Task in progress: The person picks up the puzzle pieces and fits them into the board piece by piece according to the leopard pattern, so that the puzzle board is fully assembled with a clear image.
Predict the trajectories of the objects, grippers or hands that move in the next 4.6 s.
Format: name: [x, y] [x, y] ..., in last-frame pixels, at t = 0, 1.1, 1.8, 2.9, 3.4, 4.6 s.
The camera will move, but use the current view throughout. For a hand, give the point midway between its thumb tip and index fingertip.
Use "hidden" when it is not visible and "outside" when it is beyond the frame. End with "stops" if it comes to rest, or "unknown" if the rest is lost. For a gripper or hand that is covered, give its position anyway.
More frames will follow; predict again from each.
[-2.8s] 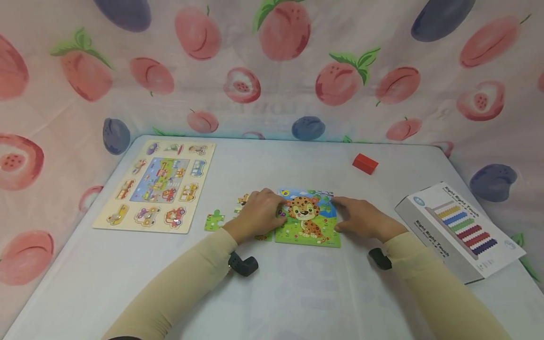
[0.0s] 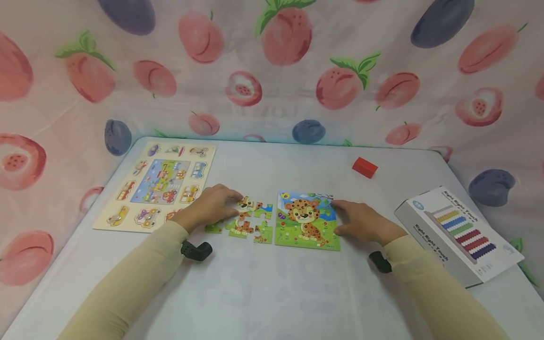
leopard face jigsaw piece: [244, 204] [243, 203] [265, 203] [299, 211] [304, 211] [305, 214]
left hand: [242, 206] [240, 204] [265, 206] [299, 214] [305, 216] [305, 218]

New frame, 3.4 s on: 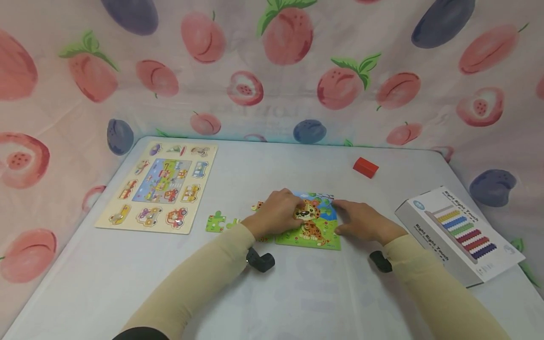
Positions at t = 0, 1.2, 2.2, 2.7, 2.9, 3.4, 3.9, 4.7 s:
left hand: [306, 216] [306, 217] [307, 216] [306, 217] [304, 216] [277, 210] [257, 207] [260, 208]

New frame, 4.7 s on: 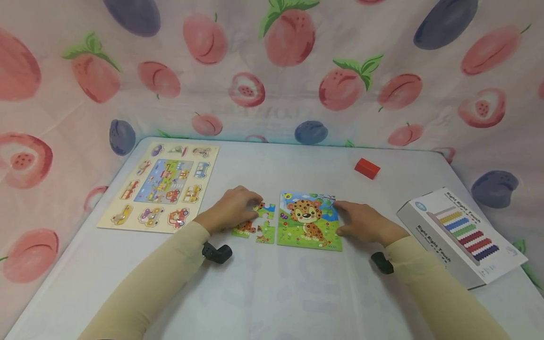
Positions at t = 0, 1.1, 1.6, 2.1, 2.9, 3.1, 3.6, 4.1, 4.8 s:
blue-green jigsaw piece with sky and grass: [265, 210] [270, 210] [288, 213] [306, 214] [320, 214] [324, 213] [327, 214] stops
left hand: [262, 208] [268, 210] [285, 215] [302, 218] [318, 219] [319, 219] [320, 221] [325, 216] [325, 217]

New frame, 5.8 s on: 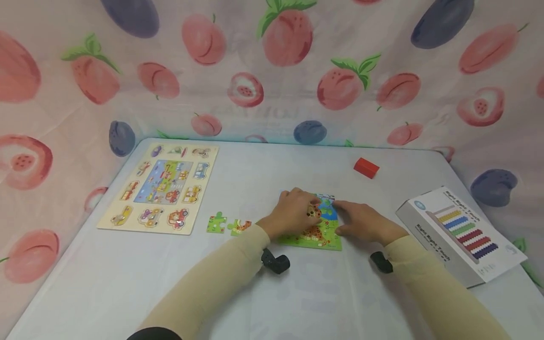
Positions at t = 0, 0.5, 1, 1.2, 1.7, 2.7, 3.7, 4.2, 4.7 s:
green grass corner jigsaw piece: [217, 223] [217, 223] [217, 223] [217, 223] [215, 224] [212, 217] [261, 228] [278, 230] [287, 232]
left hand: [322, 211] [289, 206] [252, 210] [236, 214] [220, 222] [216, 217] [265, 228] [281, 230] [289, 232]

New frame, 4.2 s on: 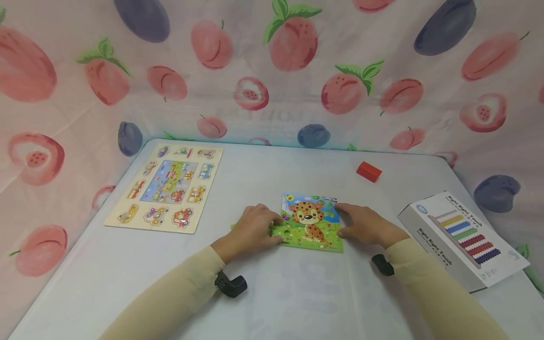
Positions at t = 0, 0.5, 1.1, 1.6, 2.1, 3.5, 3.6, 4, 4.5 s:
left hand: [283, 231] [292, 233] [297, 233] [297, 231] [298, 231] [296, 230] [294, 229] [284, 226] [267, 223]

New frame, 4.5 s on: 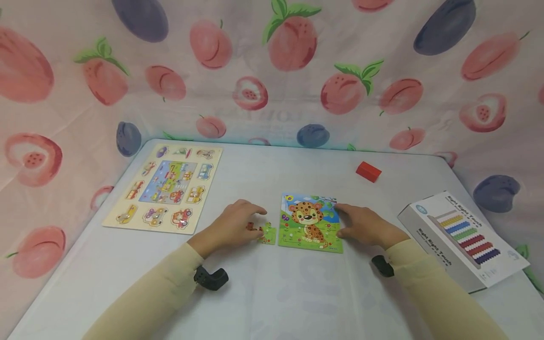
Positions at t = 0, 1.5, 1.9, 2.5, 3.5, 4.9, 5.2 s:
leopard body jigsaw piece: [251, 228] [246, 229] [245, 229] [253, 230] [285, 232] [305, 233] [307, 233]
left hand: [266, 224] [244, 228] [244, 229] [249, 231] [283, 233] [301, 233] [303, 235]

